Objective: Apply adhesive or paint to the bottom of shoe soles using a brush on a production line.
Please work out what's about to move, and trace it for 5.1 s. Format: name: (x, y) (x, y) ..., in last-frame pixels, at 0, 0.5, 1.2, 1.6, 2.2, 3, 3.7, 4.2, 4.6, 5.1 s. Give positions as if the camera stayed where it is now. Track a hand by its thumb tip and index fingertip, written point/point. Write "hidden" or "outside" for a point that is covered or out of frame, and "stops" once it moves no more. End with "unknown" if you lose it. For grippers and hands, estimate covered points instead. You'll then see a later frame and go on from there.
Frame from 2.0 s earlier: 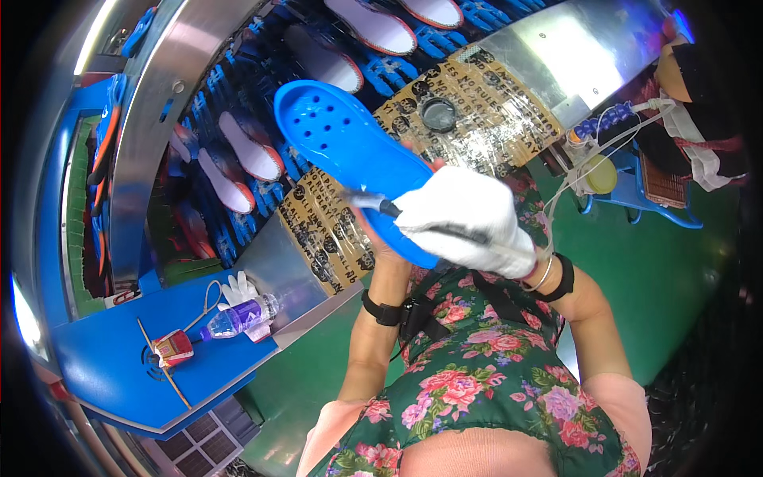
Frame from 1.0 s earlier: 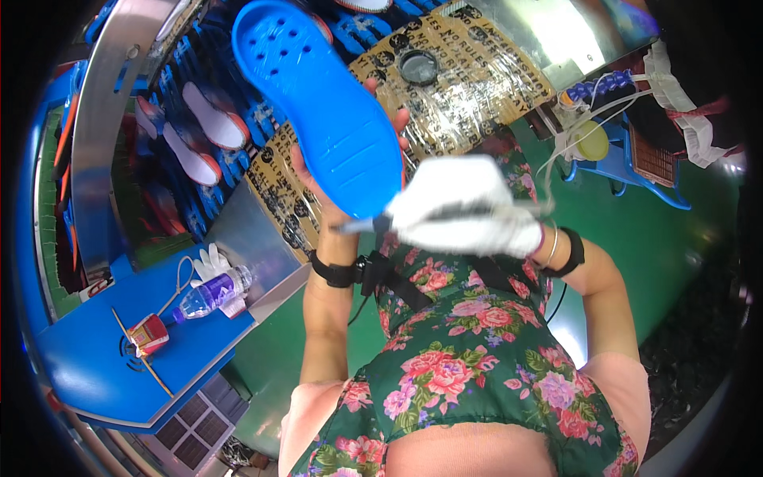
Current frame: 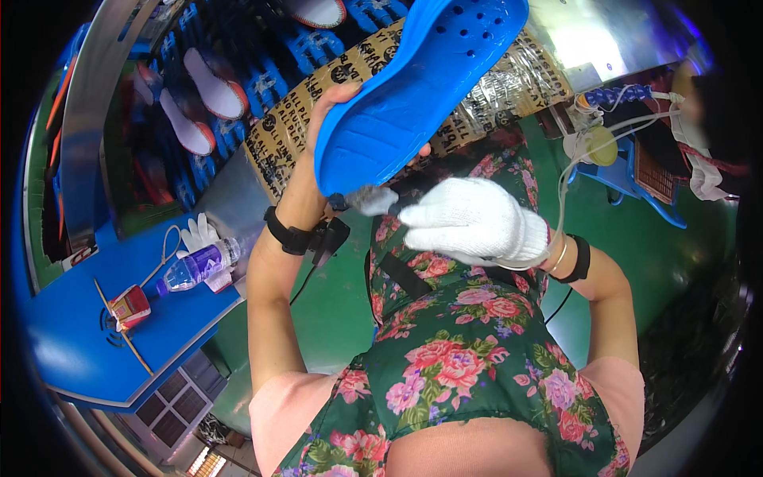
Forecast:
glue brush with feed tube: (401, 206) (415, 111) (462, 78) (463, 81) (483, 82) (513, 46) (426, 31) (410, 52) (384, 110) (399, 144)
blue shoe sole with orange trim: (411, 86) (382, 94) hidden hidden hidden hidden hidden hidden hidden hidden
blue shoe sole with orange trim: hidden hidden hidden hidden hidden (362, 102) (416, 118) (401, 128) (375, 120) (353, 116)
left hand: (344, 80)/(423, 95) (326, 104)/(401, 90) unknown
right hand: (430, 243)/(412, 238) (441, 129)/(438, 111) (485, 85)/(478, 69) (484, 85)/(478, 72) (500, 85)/(490, 71) (543, 57)/(531, 37) (457, 68)/(456, 35) (431, 113)/(423, 89) (415, 155)/(401, 138) (425, 162)/(421, 148)

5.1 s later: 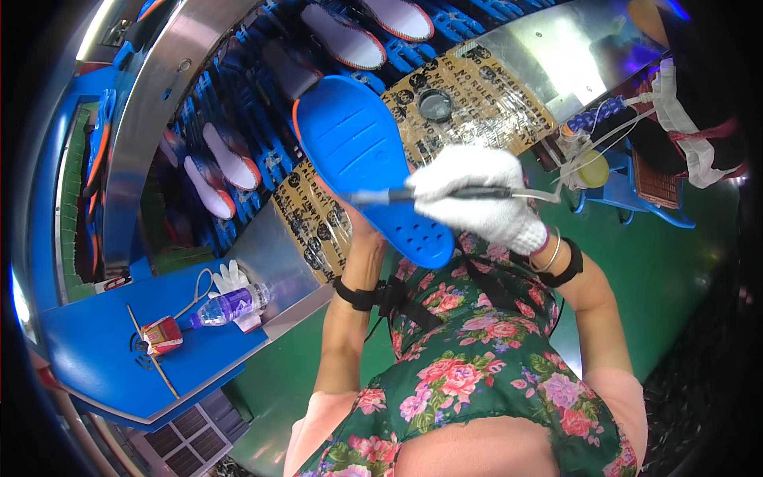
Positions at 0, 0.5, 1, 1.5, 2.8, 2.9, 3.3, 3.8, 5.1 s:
glue brush with feed tube: (401, 194) (392, 217) (402, 217) (405, 244) (418, 174) (420, 171) (443, 153) (409, 125) (401, 201)
blue shoe sole with orange trim: (367, 173) (340, 162) (328, 166) (361, 153) (370, 210) (377, 209) (414, 182) (418, 184) (354, 151)
left hand: (317, 188)/(372, 152) (289, 189)/(368, 149) (280, 184)/(345, 142) (295, 141)/(383, 125) (316, 221)/(379, 195) (323, 220)/(387, 188) (358, 192)/(444, 164) (367, 207)/(430, 172) (327, 177)/(394, 131)
right hand: (423, 207)/(418, 196) (417, 237)/(407, 227) (424, 238)/(422, 229) (425, 267)/(412, 260) (443, 170)/(432, 159) (445, 168)/(433, 156) (467, 166)/(464, 146) (431, 171)/(413, 150) (425, 228)/(416, 219)

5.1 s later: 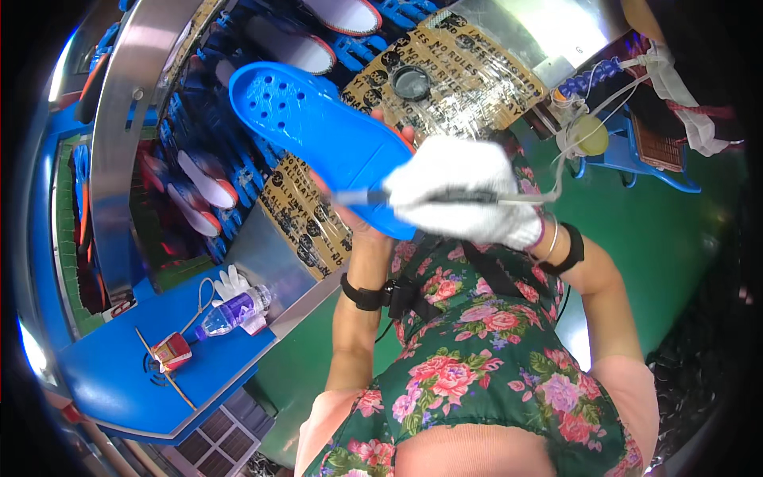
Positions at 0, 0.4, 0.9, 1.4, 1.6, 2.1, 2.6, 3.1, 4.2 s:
glue brush with feed tube: (379, 197) (386, 197) (397, 255) (398, 251) (398, 238) (384, 222) (398, 56) (473, 157) (450, 117)
blue shoe sole with orange trim: (330, 143) (334, 138) (347, 134) (372, 139) (385, 138) (357, 130) (387, 150) (283, 156) (106, 23)
left hand: (305, 174)/(372, 116) (298, 164)/(368, 111) (295, 167)/(390, 118) (307, 156)/(399, 134) (314, 147)/(398, 131) (292, 146)/(394, 116) (337, 164)/(410, 140) (237, 227)/(314, 131) unknown
right hand: (408, 223)/(397, 215) (415, 225)/(404, 218) (425, 262)/(416, 254) (435, 264)/(415, 262) (432, 263)/(412, 261) (410, 244)/(403, 233) (419, 94)/(406, 80) (495, 171)/(491, 154) (467, 115)/(464, 104)

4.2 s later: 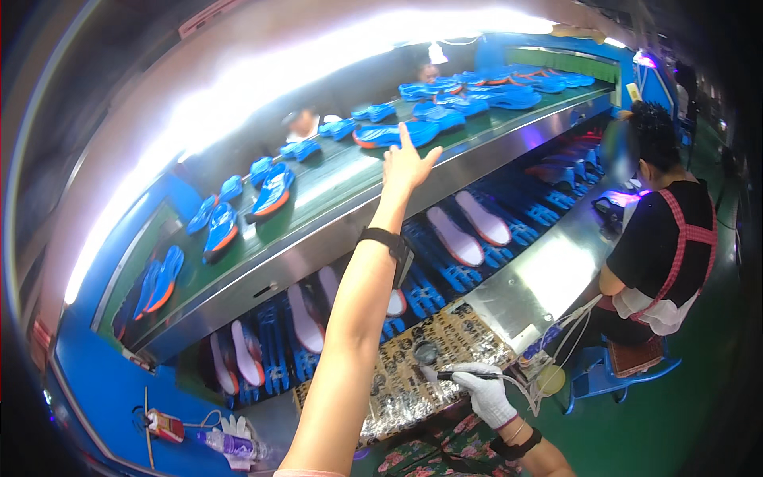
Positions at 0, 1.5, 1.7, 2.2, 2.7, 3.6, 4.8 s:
glue brush with feed tube: (446, 376) (396, 385) (387, 378) (371, 401) (369, 400) (382, 419) (390, 452)
blue shoe sole with orange trim: (397, 135) (393, 407) (380, 402) (385, 409) (375, 405) (354, 395) (366, 386)
left hand: (443, 151)/(396, 124) (349, 401)/(408, 387) (338, 397)/(385, 377) (346, 409)/(385, 383) (335, 402)/(370, 379) (317, 398)/(381, 396) (321, 370)/(383, 366)
right hand: (456, 375)/(456, 368) (411, 391)/(409, 379) (400, 387)/(399, 374) (386, 416)/(382, 407) (384, 421)/(376, 413) (397, 434)/(394, 425) (402, 462)/(394, 458)

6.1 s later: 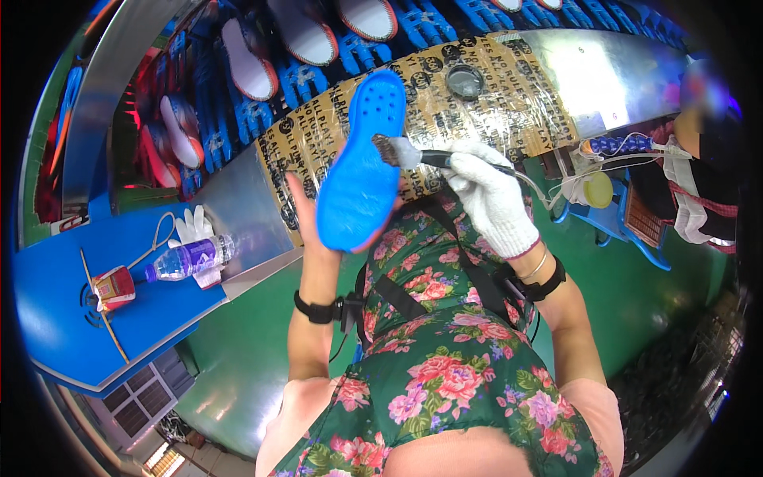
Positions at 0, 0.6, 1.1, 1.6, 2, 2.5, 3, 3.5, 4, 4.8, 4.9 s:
glue brush with feed tube: (435, 159) (424, 116) (413, 148) (411, 139) (396, 181) (405, 215) (406, 223) (415, 227) (421, 238) (395, 236) (424, 197)
blue shoe sole with orange trim: (364, 165) (400, 160) (397, 157) (362, 119) (352, 109) (358, 104) (361, 97) (394, 106) (425, 119) (403, 93) (403, 103)
left hand: (292, 173)/(359, 143) (340, 181)/(435, 157) (351, 184)/(406, 157) (325, 144)/(402, 103) (315, 130)/(408, 94) (306, 129)/(417, 96) (302, 124)/(404, 85) (321, 119)/(430, 109) (346, 110)/(437, 115) (326, 91)/(433, 95) (336, 104)/(436, 114)
right hand: (458, 160)/(452, 145) (447, 145)/(450, 119) (443, 174)/(444, 161) (436, 181)/(429, 164) (420, 221)/(410, 211) (428, 234)/(426, 222) (423, 253)/(414, 245) (440, 239)/(438, 225) (448, 263)/(446, 253) (421, 251)/(422, 240) (446, 214)/(448, 200)

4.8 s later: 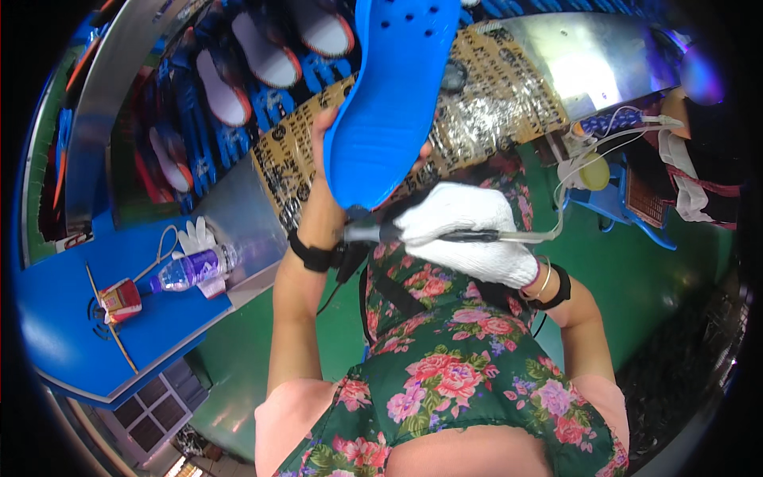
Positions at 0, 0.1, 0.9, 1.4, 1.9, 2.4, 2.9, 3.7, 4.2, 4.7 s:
glue brush with feed tube: (390, 234) (415, 193) (517, 141) (457, 127) (459, 129) (500, 124) (491, 122) (454, 120) (443, 77) (403, 146)
blue shoe sole with orange trim: (390, 93) (391, 103) (349, 98) hidden hidden hidden hidden hidden hidden hidden
blue shoe sole with orange trim: hidden hidden hidden hidden hidden hidden hidden (436, 168) (432, 164) (416, 155)
left hand: (314, 97)/(421, 93) (326, 109)/(425, 111) (268, 151)/(380, 95) unknown
right hand: (417, 247)/(416, 236) (438, 209)/(439, 194) (540, 154)/(536, 136) (474, 136)/(472, 122) (476, 137)/(472, 124) (515, 131)/(512, 119) (508, 129)/(505, 117) (481, 141)/(479, 112) (459, 141)/(457, 106) (432, 179)/(423, 161)

